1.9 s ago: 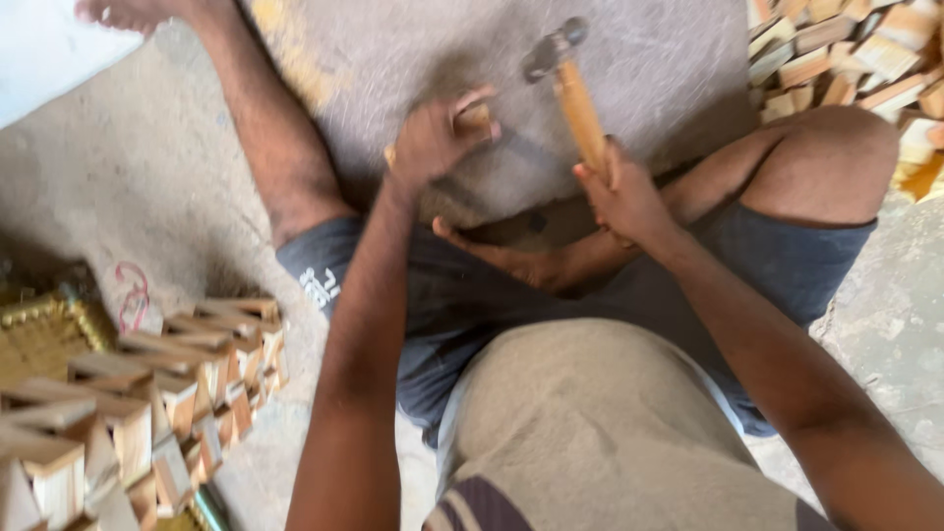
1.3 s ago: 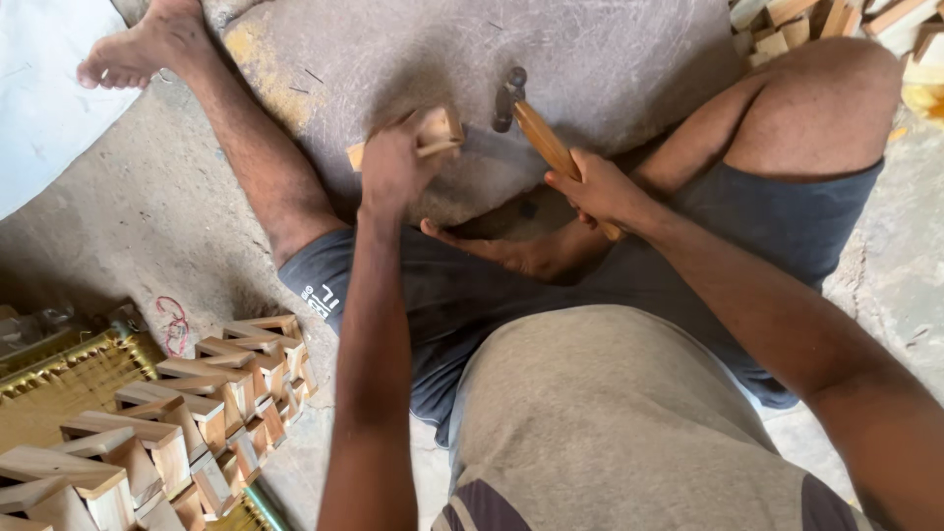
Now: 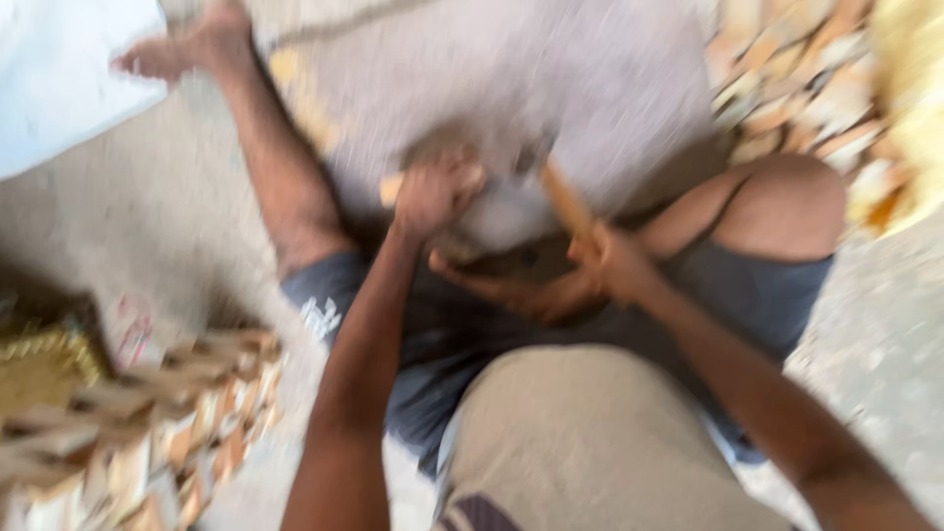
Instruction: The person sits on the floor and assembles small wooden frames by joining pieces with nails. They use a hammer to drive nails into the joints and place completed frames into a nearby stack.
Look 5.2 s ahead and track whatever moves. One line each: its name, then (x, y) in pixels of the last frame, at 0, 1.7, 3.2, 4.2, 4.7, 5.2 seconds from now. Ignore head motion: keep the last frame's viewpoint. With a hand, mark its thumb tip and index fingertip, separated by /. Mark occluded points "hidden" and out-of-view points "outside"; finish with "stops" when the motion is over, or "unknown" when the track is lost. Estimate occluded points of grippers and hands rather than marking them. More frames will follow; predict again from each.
hammer with wooden handle: (566, 204) (570, 249) (554, 246) (569, 255) stops
small rectangular wooden frame: (431, 183) outside hidden hidden hidden hidden
long pale wooden slat: hidden hidden hidden hidden (674, 30) (429, 206)
left hand: (479, 181)/(478, 154) outside (279, 178)/(229, 168) (425, 229)/(422, 218) (432, 218)/(428, 204) (434, 172)/(442, 166)
right hand: (570, 249)/(579, 240) (548, 257)/(542, 227) (522, 237)/(520, 218) outside (696, 43)/(689, 36) (664, 105)/(659, 103)

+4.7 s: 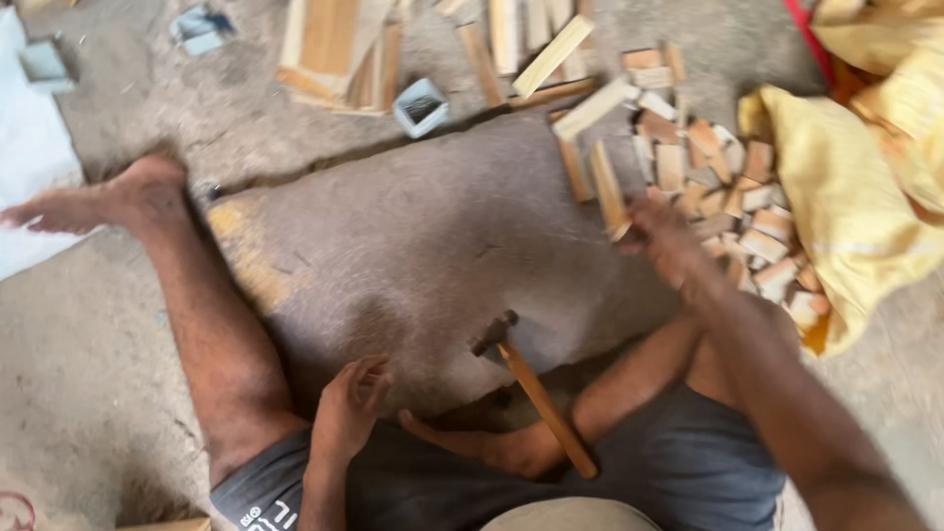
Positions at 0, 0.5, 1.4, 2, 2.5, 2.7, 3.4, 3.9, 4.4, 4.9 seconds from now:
long pale wooden slat: (609, 189) (386, 362) (374, 344) (362, 332) (364, 337) (353, 359) (342, 334) (349, 333) (363, 347) (370, 343)
short pale wooden block: hidden hidden (712, 208) (499, 341) (482, 366) (472, 371) (462, 371) (430, 346) (414, 323) (419, 327)
left hand: (389, 373)/(383, 354) (392, 328)/(398, 314) (354, 312)/(376, 296) (340, 305)/(360, 282) (329, 310)/(363, 285) (311, 320)/(363, 307) (300, 311)/(329, 285) (322, 308)/(330, 275) (415, 344)/(399, 310) (418, 337)/(407, 308)
right hand: (631, 206)/(621, 192) (609, 259)/(602, 254) (729, 192)/(710, 183) (498, 346)/(485, 347) (478, 377)/(472, 360) (468, 391)/(463, 357) (465, 374)/(464, 377) (427, 368)/(424, 325) (415, 338)/(406, 305) (449, 354)/(450, 306)

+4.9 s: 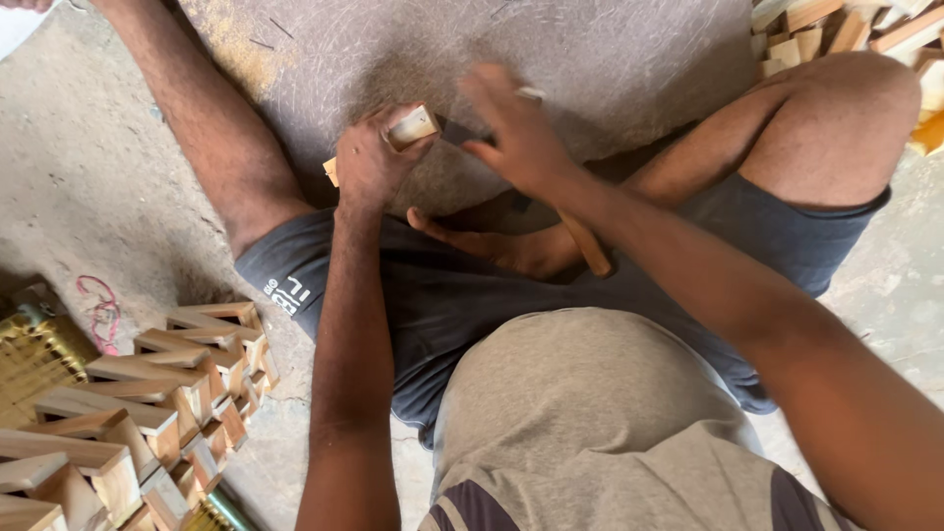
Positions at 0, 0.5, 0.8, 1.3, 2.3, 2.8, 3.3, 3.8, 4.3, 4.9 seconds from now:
hammer with wooden handle: (568, 218) (640, 187) (501, 143) (514, 160) (560, 208) (560, 208) (560, 208) (552, 198) (542, 187) (490, 143)
long pale wooden slat: (381, 145) (360, 159) (351, 160) (365, 158) (411, 128) (264, 161) (320, 169) (345, 160) (348, 159) (342, 168)
short pale wooden block: (434, 127) hidden hidden hidden (363, 96) (292, 205) (272, 185) (324, 165) (331, 168) (312, 180)
short brown wooden block: hidden hidden hidden hidden hidden (517, 68) (393, 128) (408, 125) (414, 127) (410, 137)
left hand: (433, 139)/(418, 103) (428, 146)/(410, 111) (425, 148)/(403, 114) (431, 143)/(399, 105) (369, 111)/(345, 92) (269, 113)/(262, 74) (425, 144)/(402, 101) (424, 141)/(409, 102) (428, 142)/(412, 109) (434, 141)/(409, 105)
right hand: (469, 158)/(468, 99) (558, 240)/(571, 197) (533, 197)/(540, 173) (530, 203)/(537, 171) outside (520, 102)/(514, 46) (430, 139)/(416, 103) (427, 142)/(417, 109) (516, 181)/(540, 145) (507, 176)/(511, 150)

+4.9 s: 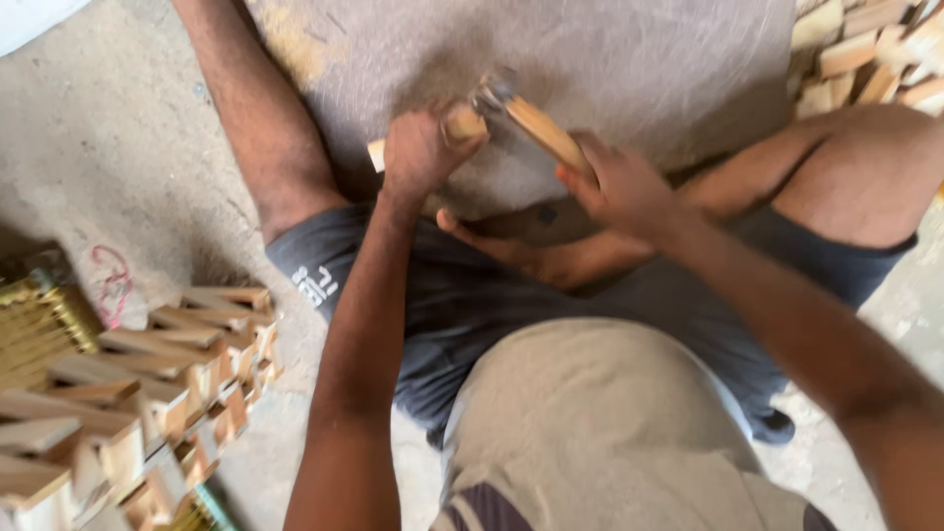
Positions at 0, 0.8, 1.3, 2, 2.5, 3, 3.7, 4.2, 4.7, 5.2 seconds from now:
hammer with wooden handle: (546, 136) (604, 207) (604, 207) (604, 207) (604, 207) (583, 185) (672, 207) (553, 110) (612, 111) (653, 84)
long pale wooden slat: (398, 148) (450, 116) (443, 134) (443, 134) (443, 134) hidden hidden hidden hidden hidden
short pale wooden block: (378, 153) (396, 129) (395, 156) (395, 156) (395, 156) (392, 136) hidden hidden hidden hidden
short brown wooden block: (466, 124) (494, 95) (498, 105) (498, 105) (498, 105) (493, 91) (499, 110) hidden hidden hidden
long orange and white wooden slat: outside outside (639, 29) (532, 146) (431, 104) (430, 114) (438, 128) (441, 131) (429, 110) (430, 113)
left hand: (484, 131)/(464, 94) (410, 154)/(405, 120) (356, 111)/(344, 88) (492, 139)/(481, 92) (494, 119)/(487, 74) (491, 113)/(474, 73) (498, 122)/(470, 56) (503, 127)/(470, 50) (404, 117)/(381, 91) (487, 113)/(471, 74)
right hand: (559, 170)/(565, 145) (662, 8)/outside (647, 84)/(626, 78) (567, 190)/(567, 170) (608, 167)/(619, 130) (568, 182)/(589, 140) (604, 205)/(608, 159) (560, 157)/(573, 137) (600, 156)/(611, 167) (635, 120)/(623, 129)

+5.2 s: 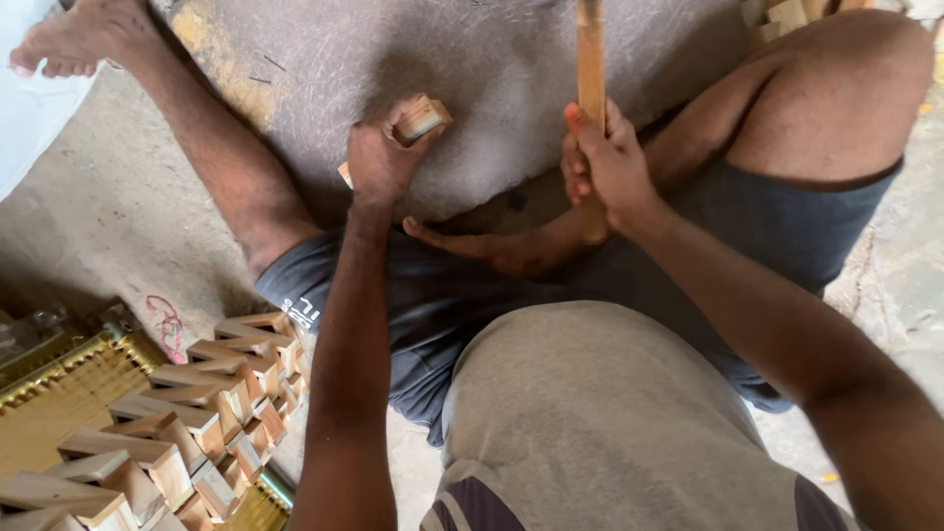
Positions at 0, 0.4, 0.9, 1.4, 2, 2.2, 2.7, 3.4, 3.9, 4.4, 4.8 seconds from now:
hammer with wooden handle: (592, 77) (514, 126) (490, 120) (477, 126) (555, 148) (558, 188) (553, 198) stops
long orange and white wooden slat: (398, 137) (399, 144) (399, 145) (391, 145) (405, 156) (434, 160) (412, 172) hidden hidden hidden hidden
left hand: (442, 130)/(420, 98) (443, 136)/(425, 104) (443, 134)/(421, 104) (443, 133)/(406, 101) (452, 139)/(440, 112) (446, 126)/(437, 113) (417, 175)/(402, 172) outside outside outside (261, 272)/(239, 253)
right hand: (568, 117)/(565, 127) (507, 159)/(515, 169) (508, 171)/(516, 157) (507, 182)/(512, 137) (546, 186)/(565, 179) (533, 197)/(548, 140) (501, 212)/(487, 180) (535, 151)/(533, 104) (552, 158)/(544, 119) (555, 158)/(548, 121) (525, 211)/(508, 198)

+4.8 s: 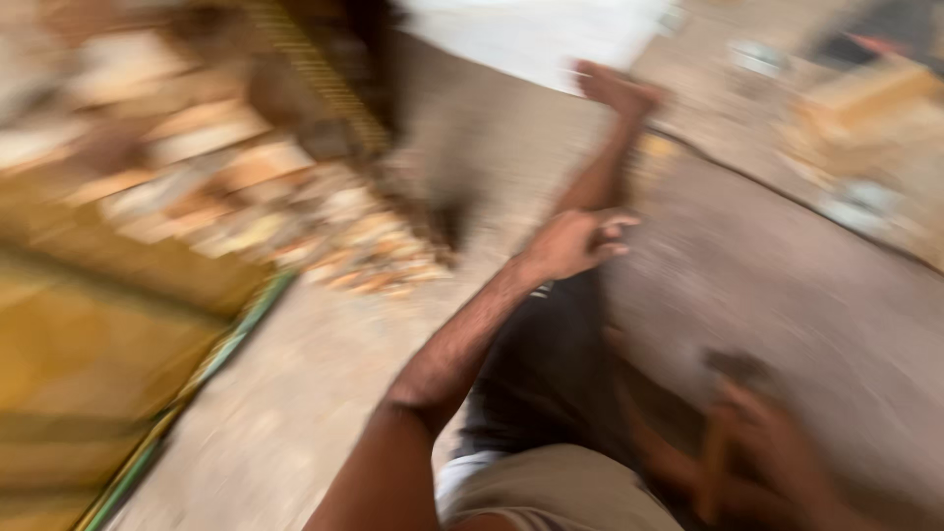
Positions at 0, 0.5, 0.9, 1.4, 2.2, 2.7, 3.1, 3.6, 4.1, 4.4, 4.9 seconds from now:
long cream wooden slat: outside outside outside outside (756, 294) (695, 277) (682, 260) (678, 277) (669, 265) (706, 252) (712, 274)
short light wooden block: hidden hidden hidden hidden hidden hidden outside outside (843, 359) (730, 295) (722, 300)
left hand: (613, 250)/(623, 230) (692, 280)/(705, 264) (702, 281)/(708, 269) (702, 284)/(701, 274) (730, 297)/(739, 300) (700, 252)/(706, 268) (689, 224)/(692, 245) (685, 226)/(693, 238) (673, 216)/(685, 219) (728, 285)/(742, 255) (718, 309)/(736, 283)
right hand: (728, 419)/(715, 396) (787, 385)/(790, 377) outside outside (745, 347)/(764, 337) (826, 417)/(823, 404) outside outside (826, 371)/(843, 349) (719, 309)/(735, 283) (711, 310)/(733, 290)

